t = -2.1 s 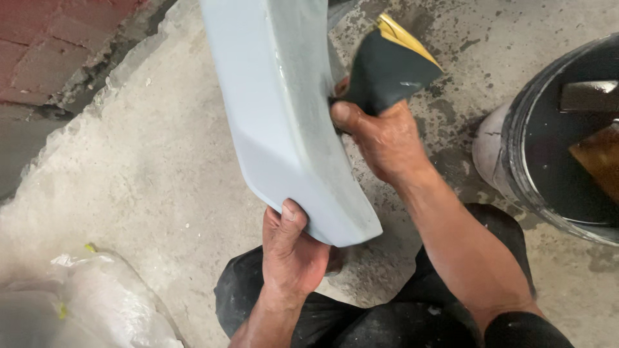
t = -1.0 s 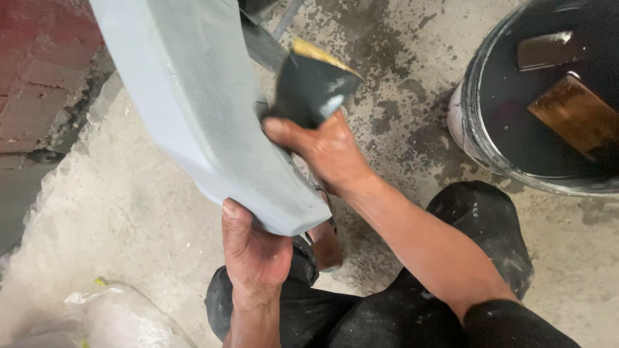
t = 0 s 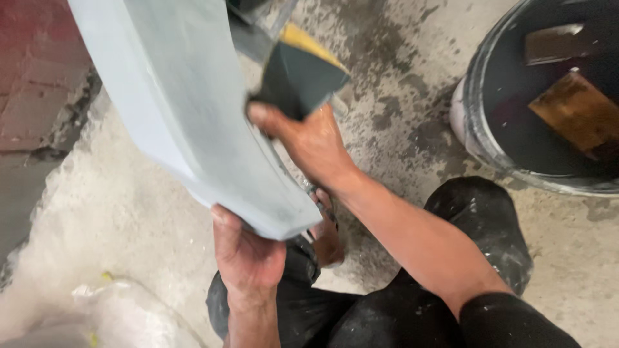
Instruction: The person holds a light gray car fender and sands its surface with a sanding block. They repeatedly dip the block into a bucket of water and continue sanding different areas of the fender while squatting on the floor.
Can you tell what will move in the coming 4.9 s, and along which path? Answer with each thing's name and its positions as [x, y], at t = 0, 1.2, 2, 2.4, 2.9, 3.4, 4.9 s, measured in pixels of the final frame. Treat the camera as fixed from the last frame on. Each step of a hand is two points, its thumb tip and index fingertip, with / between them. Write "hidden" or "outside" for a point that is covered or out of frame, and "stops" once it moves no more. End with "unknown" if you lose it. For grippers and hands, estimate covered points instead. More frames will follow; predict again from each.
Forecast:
light gray car fender: [184, 102] [194, 106] [175, 60] outside outside outside [167, 20]
folded black and yellow sandpaper: [300, 72] [357, 129] [227, 168] [262, 204] [220, 154] [204, 101] [213, 80]
left hand: [218, 211]/[236, 175] [215, 204]/[236, 167] [221, 189]/[234, 156] [204, 146]/[234, 127] [204, 138]/[222, 113] [203, 144]/[227, 121] [207, 148]/[228, 121]
right hand: [253, 114]/[263, 107] [322, 170]/[316, 147] [245, 200]/[233, 132] [242, 210]/[227, 151] [220, 166]/[211, 107] [204, 125]/[186, 65] [193, 80]/[194, 32]

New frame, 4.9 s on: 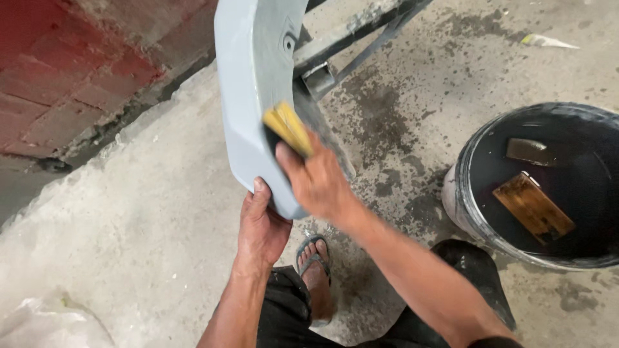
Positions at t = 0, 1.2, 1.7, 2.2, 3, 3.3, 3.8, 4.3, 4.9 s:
light gray car fender: [255, 87] [255, 109] [255, 120] [255, 125] [248, 127] stops
folded black and yellow sandpaper: [286, 131] [322, 235] [340, 230] [355, 174] [317, 122] [322, 135] [319, 129] [319, 115] [316, 103]
left hand: [256, 181]/[273, 165] [250, 177]/[268, 163] [246, 183]/[264, 165] [244, 186]/[262, 167] stops
right hand: [277, 129]/[281, 99] [308, 244]/[307, 200] [330, 238]/[322, 205] [333, 192]/[329, 179] [285, 142]/[287, 139] [288, 148]/[296, 131] [289, 148]/[289, 140] [287, 138]/[297, 125] [280, 118]/[287, 103]

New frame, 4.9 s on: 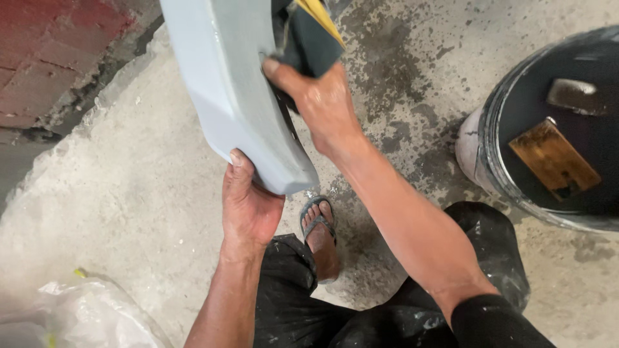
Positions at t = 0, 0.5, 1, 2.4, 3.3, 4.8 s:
light gray car fender: [230, 82] [226, 85] [230, 86] [227, 65] [235, 68] [234, 96]
folded black and yellow sandpaper: [311, 39] [306, 41] [332, 120] [278, 184] [307, 225] [346, 145]
right hand: [266, 63]/[274, 42] [262, 74]/[273, 43] [297, 156]/[305, 147] [271, 185]/[271, 126] [296, 209]/[286, 165] [308, 175]/[316, 155]

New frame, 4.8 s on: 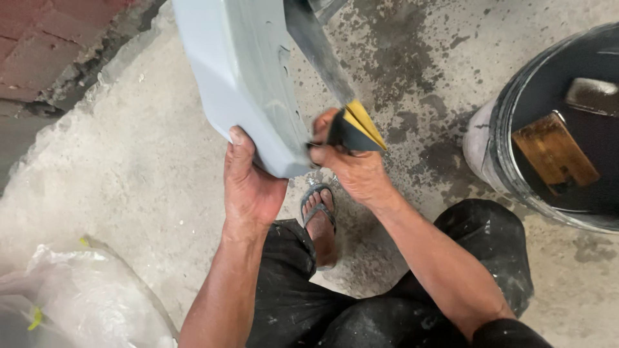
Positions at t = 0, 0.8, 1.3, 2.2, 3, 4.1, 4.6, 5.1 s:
light gray car fender: [242, 72] [255, 61] [253, 57] [243, 32] [246, 38] [247, 40] [258, 60] [264, 73]
folded black and yellow sandpaper: [354, 130] [331, 174] [301, 189] [275, 76] outside [298, 82] [403, 124] [369, 160]
left hand: [233, 136]/[257, 107] [252, 120]/[271, 99] [257, 117]/[277, 98] [258, 114]/[275, 91] [259, 116]/[279, 94] [260, 119]/[282, 99] [257, 117]/[280, 95] [253, 122]/[282, 93]
right hand: [314, 159]/[322, 139] [314, 166]/[317, 120] [294, 173]/[295, 128] [309, 94]/[271, 43] outside [273, 64]/[256, 25] [375, 123]/[376, 107] [322, 155]/[343, 141]

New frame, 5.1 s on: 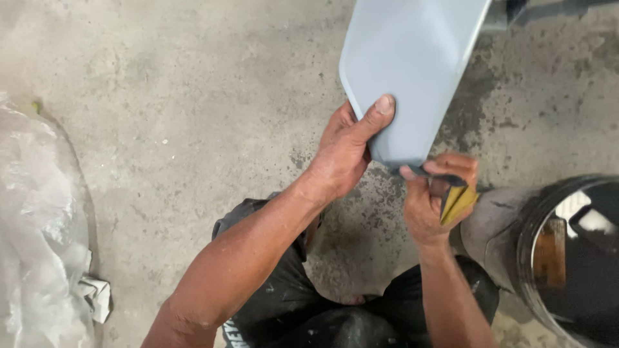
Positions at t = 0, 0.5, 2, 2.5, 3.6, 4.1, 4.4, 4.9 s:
light gray car fender: [408, 63] [412, 75] [418, 84] [412, 90] [410, 86] [395, 79] [401, 66] [391, 50]
folded black and yellow sandpaper: [451, 193] [456, 195] [458, 196] [453, 190] [471, 197] [481, 179] [422, 200] [407, 191]
left hand: [382, 102]/[395, 88] [385, 106]/[398, 92] [387, 103]/[406, 86] [386, 103]/[405, 90] [386, 106]/[394, 86] [377, 103]/[390, 91] [369, 101]/[380, 87] [360, 98]/[366, 80]
right hand: [404, 164]/[435, 164] [405, 168]/[443, 170] [419, 163]/[457, 164] [408, 162]/[440, 161] [420, 166]/[448, 166] [421, 159]/[443, 153] [410, 180]/[450, 155] [400, 187]/[416, 153]

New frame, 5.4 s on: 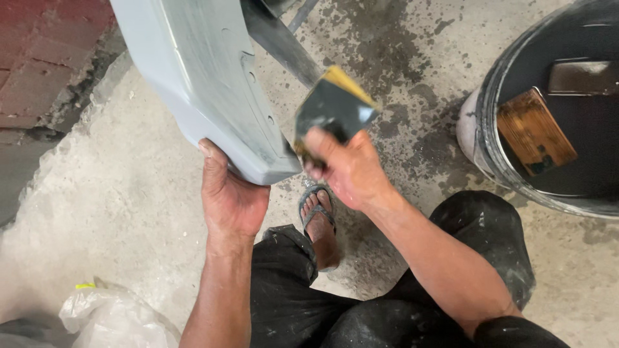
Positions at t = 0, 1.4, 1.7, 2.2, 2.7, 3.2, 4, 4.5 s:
folded black and yellow sandpaper: [334, 110] [307, 20] [300, 58] [295, 59] [301, 72] [280, 22] [293, 4] [294, 7]
left hand: [199, 147]/[229, 118] [209, 152]/[231, 121] [208, 153]/[231, 122] [207, 154]/[232, 122] [207, 154]/[234, 121] [207, 150]/[231, 118] [212, 149]/[234, 118] [214, 150]/[237, 122]
right hand: [311, 139]/[308, 134] [265, 44]/[270, 47] [264, 96]/[274, 83] [262, 113]/[275, 95] [245, 90]/[262, 64] [243, 54]/[244, 47] [240, 10]/[246, 23] [284, 31]/[280, 19]

